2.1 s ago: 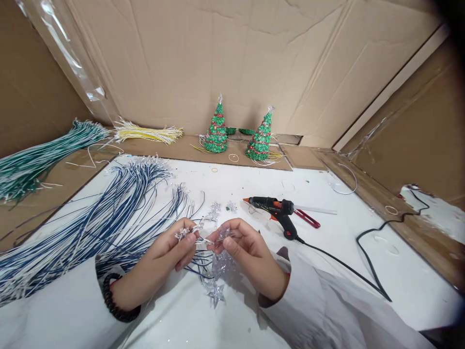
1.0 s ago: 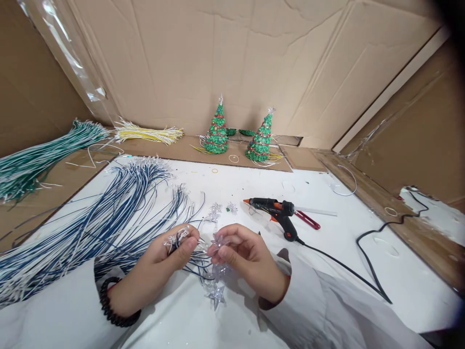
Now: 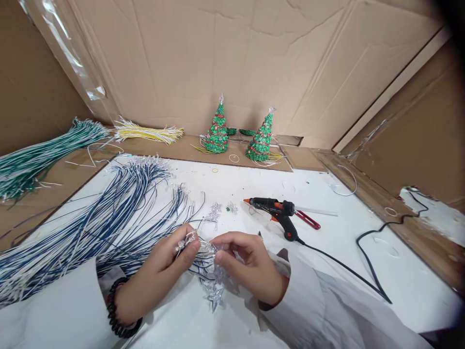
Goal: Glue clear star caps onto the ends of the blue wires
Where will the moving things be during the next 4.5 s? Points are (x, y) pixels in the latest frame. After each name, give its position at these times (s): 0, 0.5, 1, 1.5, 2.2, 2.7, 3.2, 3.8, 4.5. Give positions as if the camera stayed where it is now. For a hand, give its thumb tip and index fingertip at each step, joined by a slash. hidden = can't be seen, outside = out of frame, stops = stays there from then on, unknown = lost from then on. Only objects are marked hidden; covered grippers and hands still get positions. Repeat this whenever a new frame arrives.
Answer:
clear plastic star cap: (216, 208) (216, 208) (216, 208) (216, 208) (216, 208) (218, 213) (219, 218) (205, 235) (211, 230)
left hand: (202, 240)/(192, 256) (206, 244)/(195, 262) (207, 245)/(197, 260) (208, 245)/(196, 261) (196, 232)/(191, 249) (187, 234)/(186, 249) (194, 233)/(190, 255) (201, 239)/(202, 253) (198, 237)/(199, 256)
right hand: (217, 255)/(210, 248) (215, 256)/(208, 250) (215, 257)/(207, 251) (215, 258)/(208, 252) (219, 261)/(211, 256) (224, 216)/(210, 205) (223, 217)/(217, 217) (210, 244)/(207, 246) (277, 229)/(280, 217)

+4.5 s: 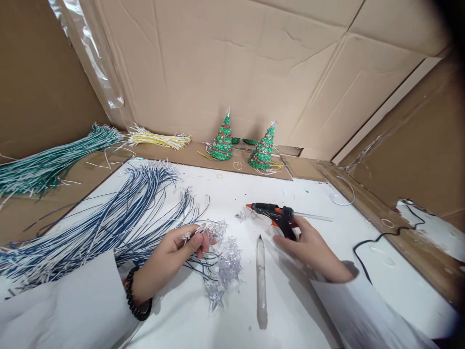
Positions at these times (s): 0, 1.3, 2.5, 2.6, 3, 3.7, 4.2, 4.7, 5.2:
black and orange hot glue gun: (275, 213) (264, 232) (264, 239) (264, 241) (264, 243) (272, 220) (275, 211) stops
clear plastic star cap: (218, 229) (219, 228) (220, 228) (219, 228) (218, 228) (219, 227) (218, 228) (218, 235) (228, 233)
left hand: (206, 234)/(205, 253) (207, 241)/(205, 262) (205, 243)/(200, 261) (206, 241)/(200, 259) (205, 237)/(201, 257) (206, 237)/(201, 258) (206, 235)/(201, 256) (203, 238)/(201, 258) (209, 242)/(206, 265)
right hand: (277, 233)/(281, 222) (251, 243)/(257, 250) (255, 251)/(261, 252) (254, 249)/(259, 252) (255, 249)/(263, 254) (262, 225)/(263, 227) (277, 230)/(283, 226) (222, 249)/(211, 230) (227, 237)/(232, 235)

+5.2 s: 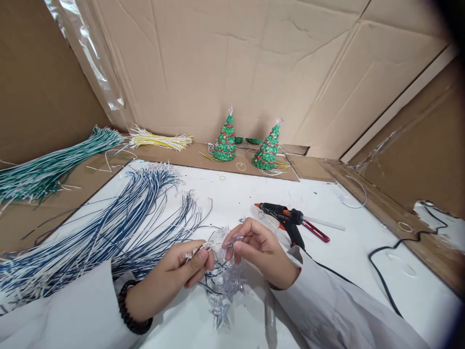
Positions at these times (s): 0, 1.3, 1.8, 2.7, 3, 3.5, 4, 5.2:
clear plastic star cap: (232, 242) (226, 256) (225, 258) (224, 258) (225, 258) hidden hidden hidden
clear plastic star cap: (245, 221) (245, 221) (245, 221) (245, 221) (245, 221) (248, 226) (250, 230) (224, 251)
left hand: (212, 252)/(209, 276) (215, 257)/(204, 284) (215, 258)/(203, 285) (217, 257)/(204, 282) (211, 245)/(209, 270) (200, 233)/(205, 246) (207, 241)/(204, 267) (215, 256)/(213, 273)
right hand: (232, 247)/(237, 243) (227, 252)/(225, 263) (225, 253)/(223, 263) (225, 254)/(223, 262) (229, 254)/(228, 264) (245, 231)/(234, 221) (247, 234)/(238, 226) (227, 260)/(216, 257)

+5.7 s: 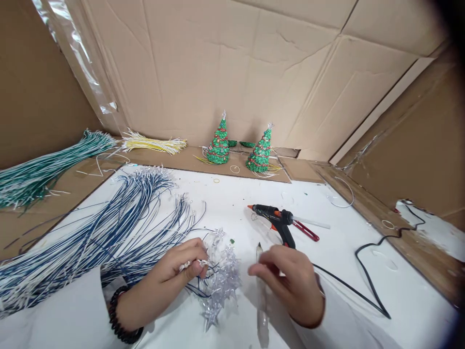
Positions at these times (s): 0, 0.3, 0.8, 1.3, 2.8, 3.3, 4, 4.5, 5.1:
black and orange hot glue gun: (275, 215) (275, 215) (268, 213) (253, 239) (254, 260) (265, 215) stops
clear plastic star cap: (215, 246) (213, 249) (209, 251) (214, 258) (213, 257) (215, 251) stops
left hand: (208, 263)/(203, 282) (211, 271)/(205, 293) (210, 278)/(207, 298) (211, 279)/(205, 301) (212, 265)/(200, 291) (213, 268)/(198, 292) (204, 256)/(194, 282) (203, 263)/(192, 291) (201, 255)/(201, 282)
right hand: (250, 270)/(260, 269) (284, 240)/(293, 232) (259, 223)/(259, 222) (253, 249)/(253, 249) (251, 247)/(257, 260) (262, 221)/(261, 221) (228, 262)/(224, 256) (204, 252)/(196, 248) (223, 237)/(225, 241)

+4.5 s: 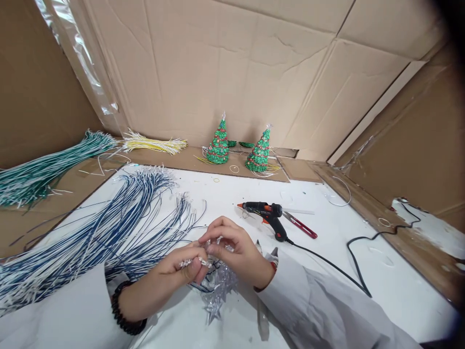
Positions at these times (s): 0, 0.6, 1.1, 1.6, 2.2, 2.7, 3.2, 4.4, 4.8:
bunch of blue wires with star caps: (204, 273) (203, 270) (202, 269) (202, 270) (203, 271) (203, 271) (202, 272) (190, 263) (187, 264)
clear plastic star cap: (216, 244) (218, 246) (217, 247) (218, 245) (216, 256) (216, 258) (216, 259) hidden hidden
left hand: (204, 258)/(193, 285) (202, 250)/(203, 276) (204, 247)/(196, 276) (206, 249)/(196, 279) (207, 251)/(194, 282) (207, 254)/(194, 286) (208, 254)/(194, 286) (173, 224)/(178, 245) (181, 227)/(179, 254)
right hand: (205, 248)/(197, 245) (223, 234)/(225, 238) (220, 250)/(211, 239) (218, 250)/(217, 240) (209, 266)/(213, 258) (210, 265)/(213, 258) (209, 267)/(211, 260) (222, 254)/(223, 258) (202, 330)/(196, 241)

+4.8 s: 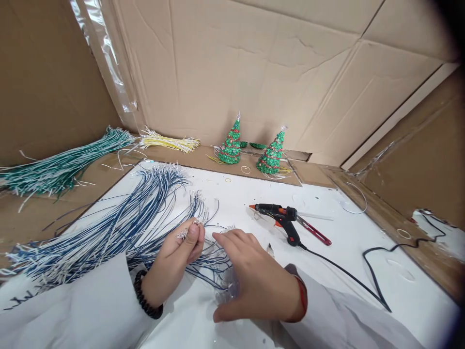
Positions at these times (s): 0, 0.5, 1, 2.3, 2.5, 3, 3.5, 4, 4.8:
bunch of blue wires with star caps: (205, 259) (206, 260) (210, 274) (220, 280) (220, 278) (217, 297) (221, 294) (220, 306) (223, 299)
left hand: (201, 222)/(197, 248) (204, 224)/(199, 246) (222, 244)/(222, 246) (228, 257)/(222, 262) (232, 296)/(233, 271) (217, 332)/(238, 288) (219, 329)/(230, 284) (223, 322)/(229, 306) (222, 317)/(234, 295)
right hand: (217, 324)/(212, 237) (232, 283)/(224, 254) (242, 298)/(228, 294) (259, 318)/(241, 294) (262, 312)/(241, 285) (259, 345)/outside outside/(253, 330) (241, 279)/(242, 278) (244, 287)/(243, 297)

